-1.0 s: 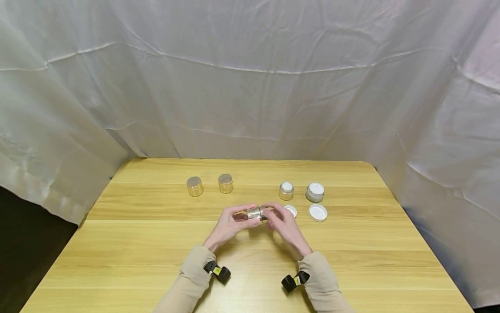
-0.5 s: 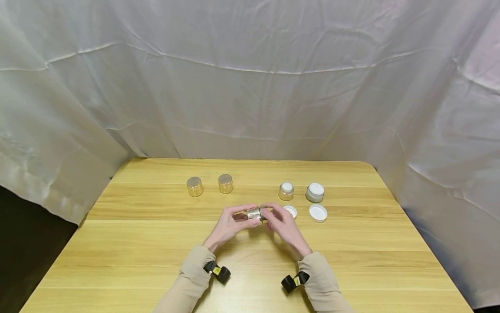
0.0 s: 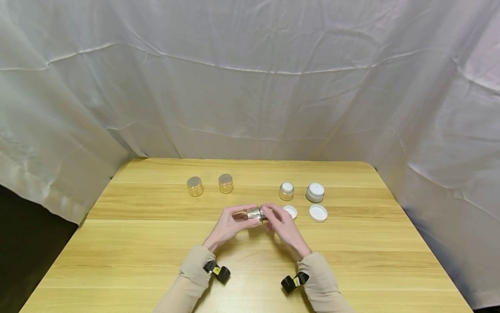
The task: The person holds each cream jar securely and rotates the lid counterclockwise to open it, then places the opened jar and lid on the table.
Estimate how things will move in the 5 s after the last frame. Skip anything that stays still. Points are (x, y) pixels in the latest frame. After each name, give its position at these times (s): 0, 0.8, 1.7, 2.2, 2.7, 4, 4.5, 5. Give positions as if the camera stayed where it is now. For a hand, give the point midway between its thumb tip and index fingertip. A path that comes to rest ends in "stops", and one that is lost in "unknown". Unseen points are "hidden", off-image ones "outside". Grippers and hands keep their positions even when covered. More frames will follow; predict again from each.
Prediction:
gold cream jar: (252, 213) (251, 213) (251, 213) (251, 212) (251, 210) (247, 206) stops
left hand: (259, 214) (258, 215) (258, 214) (258, 214) (256, 210) (250, 206) stops

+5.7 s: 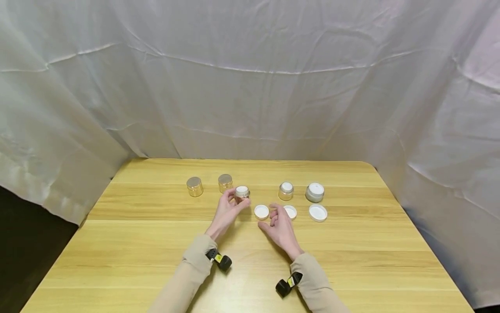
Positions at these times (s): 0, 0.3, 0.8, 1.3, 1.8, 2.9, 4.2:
gold cream jar: (242, 194) (248, 191) (256, 190) (261, 191) stops
left hand: (246, 195) (253, 191) (261, 191) (265, 191) (265, 190) (239, 171) (224, 183)

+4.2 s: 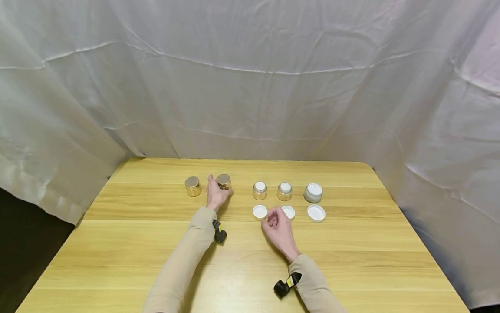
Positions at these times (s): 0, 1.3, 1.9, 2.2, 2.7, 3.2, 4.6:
gold cream jar: (224, 186) (223, 188) (225, 193) (231, 193) (236, 198) (240, 204) (250, 214)
gold lid with white lining: (223, 179) (223, 181) (224, 185) (232, 186) (240, 192) (247, 199) (260, 214)
left hand: (223, 183) (227, 186) (229, 193) (234, 193) (240, 197) (246, 201) (258, 214)
right hand: (266, 220) (266, 220) (267, 220) (266, 220) (268, 215) (269, 206) (261, 209)

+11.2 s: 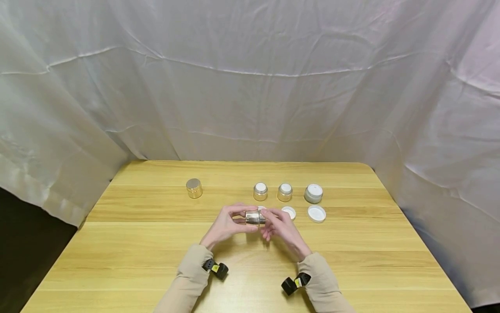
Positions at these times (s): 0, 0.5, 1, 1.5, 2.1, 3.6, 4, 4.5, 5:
gold cream jar: (251, 217) (251, 217) (251, 217) (251, 217) (249, 215) (231, 195) (228, 192) (222, 189) (220, 190)
gold lid with white lining: (263, 217) (263, 217) (263, 217) (263, 218) (263, 216) (246, 224) (238, 226) (233, 220) (232, 212)
left hand: (258, 219) (258, 219) (258, 219) (258, 219) (256, 217) (235, 196) (230, 194) (223, 190) (222, 191)
right hand: (262, 214) (263, 214) (262, 214) (261, 212) (261, 212) (246, 224) (238, 228) (233, 222) (232, 215)

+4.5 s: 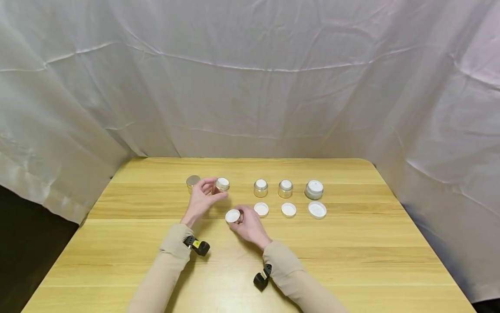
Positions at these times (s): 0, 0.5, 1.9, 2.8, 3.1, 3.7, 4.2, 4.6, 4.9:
left hand: (223, 187) (222, 188) (231, 183) (233, 185) (234, 185) (230, 180) (206, 172) (191, 177) (190, 181)

